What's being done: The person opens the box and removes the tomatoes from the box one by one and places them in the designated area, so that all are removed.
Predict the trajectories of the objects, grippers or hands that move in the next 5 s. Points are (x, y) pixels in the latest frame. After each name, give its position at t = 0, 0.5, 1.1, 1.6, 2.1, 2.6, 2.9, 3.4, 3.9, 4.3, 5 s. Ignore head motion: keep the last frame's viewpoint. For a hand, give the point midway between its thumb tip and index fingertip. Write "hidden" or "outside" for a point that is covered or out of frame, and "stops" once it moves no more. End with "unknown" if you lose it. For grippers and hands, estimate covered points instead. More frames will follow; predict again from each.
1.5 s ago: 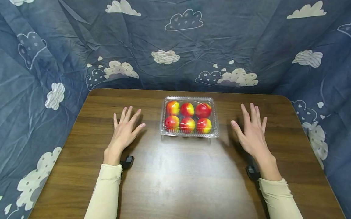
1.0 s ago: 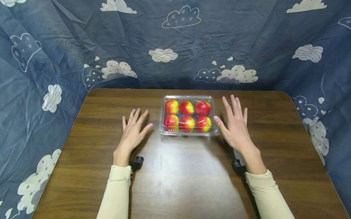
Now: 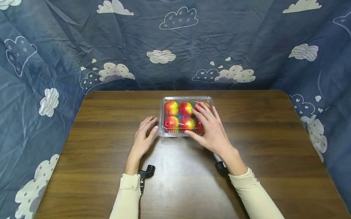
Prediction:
left hand: (162, 123) (163, 126) (163, 130) (165, 133) (165, 133) (165, 133) (165, 133) (166, 132) (167, 133) (166, 135) (165, 136)
right hand: (194, 121) (193, 125) (192, 125) (192, 125) (192, 125) (193, 125) (194, 125) (196, 124) (203, 119) (207, 112) (218, 98)

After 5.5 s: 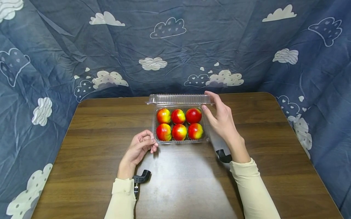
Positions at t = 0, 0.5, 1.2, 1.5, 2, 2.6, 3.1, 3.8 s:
right hand: (209, 100) (211, 99) (209, 99) (205, 102) (202, 104) (202, 104) (202, 106) (203, 108)

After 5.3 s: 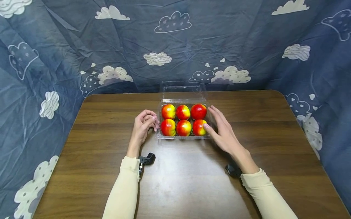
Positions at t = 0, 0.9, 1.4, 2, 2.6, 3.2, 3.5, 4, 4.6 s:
red and yellow tomato: (200, 128) (200, 128) (199, 128) (199, 127) (203, 121) (219, 113) (225, 113) (224, 110) (221, 112)
right hand: (211, 117) (207, 122) (204, 126) (203, 126) (208, 120) (224, 109) (227, 109) (224, 108) (222, 110)

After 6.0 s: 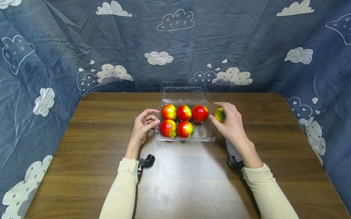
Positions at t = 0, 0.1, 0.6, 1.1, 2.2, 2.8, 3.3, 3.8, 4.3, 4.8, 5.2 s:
red and yellow tomato: (185, 130) (185, 130) (185, 130) (184, 130) (188, 127) (201, 115) (220, 107) (235, 104) (246, 105) (246, 110) (245, 113)
right hand: (217, 111) (213, 112) (198, 121) (190, 128) (193, 125) (207, 115) (225, 106) (237, 102) (248, 102) (249, 108) (247, 111)

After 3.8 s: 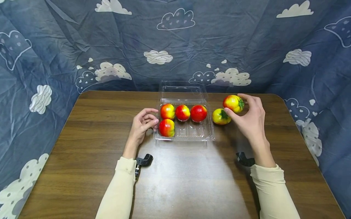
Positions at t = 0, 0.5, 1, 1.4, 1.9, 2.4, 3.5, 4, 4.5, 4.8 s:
red and yellow tomato: (234, 104) (245, 106) (244, 111) stops
right hand: (236, 102) (247, 103) (247, 109) (246, 112) (245, 112) (244, 107) (208, 109) (203, 111) (203, 114) (202, 115)

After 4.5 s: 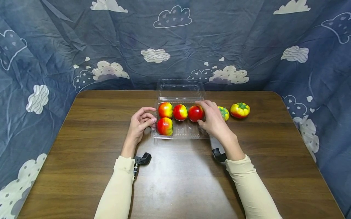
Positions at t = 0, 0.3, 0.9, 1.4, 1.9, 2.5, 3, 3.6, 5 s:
red and yellow tomato: (196, 114) (196, 114) (200, 109) (204, 105) (209, 104) (219, 102) (239, 99) (267, 106) (262, 113)
right hand: (201, 112) (199, 114) (204, 108) (208, 104) (210, 102) (218, 99) (239, 98) (268, 104) (262, 108)

